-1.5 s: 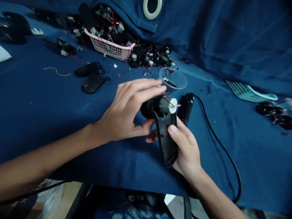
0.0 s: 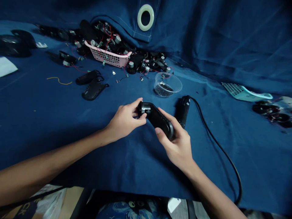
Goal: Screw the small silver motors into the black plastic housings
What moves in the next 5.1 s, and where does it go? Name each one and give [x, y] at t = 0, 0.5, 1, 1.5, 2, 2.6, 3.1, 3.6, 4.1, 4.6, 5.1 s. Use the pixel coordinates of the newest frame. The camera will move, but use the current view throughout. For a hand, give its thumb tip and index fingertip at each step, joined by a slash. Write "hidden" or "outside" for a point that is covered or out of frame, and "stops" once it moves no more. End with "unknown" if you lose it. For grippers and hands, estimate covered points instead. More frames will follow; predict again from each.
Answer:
black plastic housing with silver motor: [157, 119] [157, 119] [158, 122] [157, 121] [168, 129] hidden hidden hidden hidden hidden hidden
left hand: [146, 116]/[143, 98] [146, 116]/[144, 101] [147, 118]/[146, 101] [147, 117]/[145, 99] [157, 130]/[156, 102] unknown
right hand: [155, 129]/[158, 109] [159, 126]/[160, 110] [161, 125]/[161, 113] [161, 124]/[161, 112] [170, 117]/[161, 109] unknown

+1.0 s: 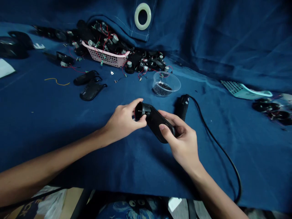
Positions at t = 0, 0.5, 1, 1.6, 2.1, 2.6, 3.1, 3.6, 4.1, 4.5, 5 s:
black plastic housing with silver motor: [156, 122] [155, 121] [165, 129] hidden hidden hidden hidden hidden hidden hidden hidden
left hand: [145, 118]/[144, 100] [145, 116]/[142, 99] [154, 130]/[152, 102] unknown
right hand: [159, 125]/[159, 113] [158, 123]/[158, 111] [167, 116]/[158, 108] unknown

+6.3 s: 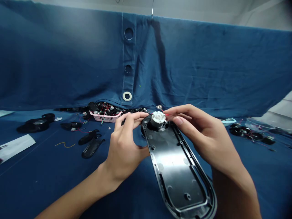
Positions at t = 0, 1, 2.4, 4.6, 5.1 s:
black plastic housing with silver motor: [173, 163] [182, 157] [188, 170] [155, 173] [156, 178]
left hand: [152, 134]/[148, 117] [145, 132]/[148, 126] [152, 135]/[148, 121] [145, 126]/[147, 121] unknown
right hand: [172, 118]/[165, 116] [173, 118]/[163, 122] [174, 119]/[164, 120] [171, 136]/[167, 123] [174, 140]/[170, 125]

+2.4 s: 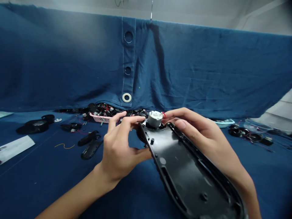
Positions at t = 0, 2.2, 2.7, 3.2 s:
black plastic housing with silver motor: [185, 167] [153, 171] [154, 174] [184, 171]
left hand: [150, 135]/[146, 121] [144, 126]/[146, 121] unknown
right hand: [171, 119]/[162, 120] [169, 135]/[165, 122] [171, 138]/[167, 124] [168, 133]/[163, 114]

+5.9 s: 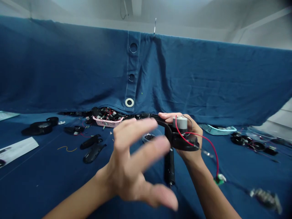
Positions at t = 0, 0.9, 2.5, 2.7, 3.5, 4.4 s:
black plastic housing with silver motor: [176, 133] [149, 130] [147, 138] [149, 129] [166, 135] [165, 135]
right hand: [168, 124]/[168, 120] [168, 142]/[168, 114] [172, 155]/[190, 131] [170, 147]/[179, 116] [177, 124]/[166, 114] [176, 124]/[166, 114]

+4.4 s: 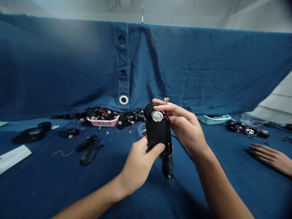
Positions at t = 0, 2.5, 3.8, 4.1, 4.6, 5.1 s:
black plastic housing shell: [90, 155] [90, 155] [90, 155] [90, 155] [93, 145] [108, 168]
silver motor on round black base with red wires: hidden hidden [224, 145] [228, 145] [203, 129] [145, 168]
left hand: [165, 142]/[167, 138] [140, 165]/[144, 164] [99, 149]/[96, 142] [99, 148]/[96, 142] [100, 145]/[101, 142] [108, 146]/[119, 148]

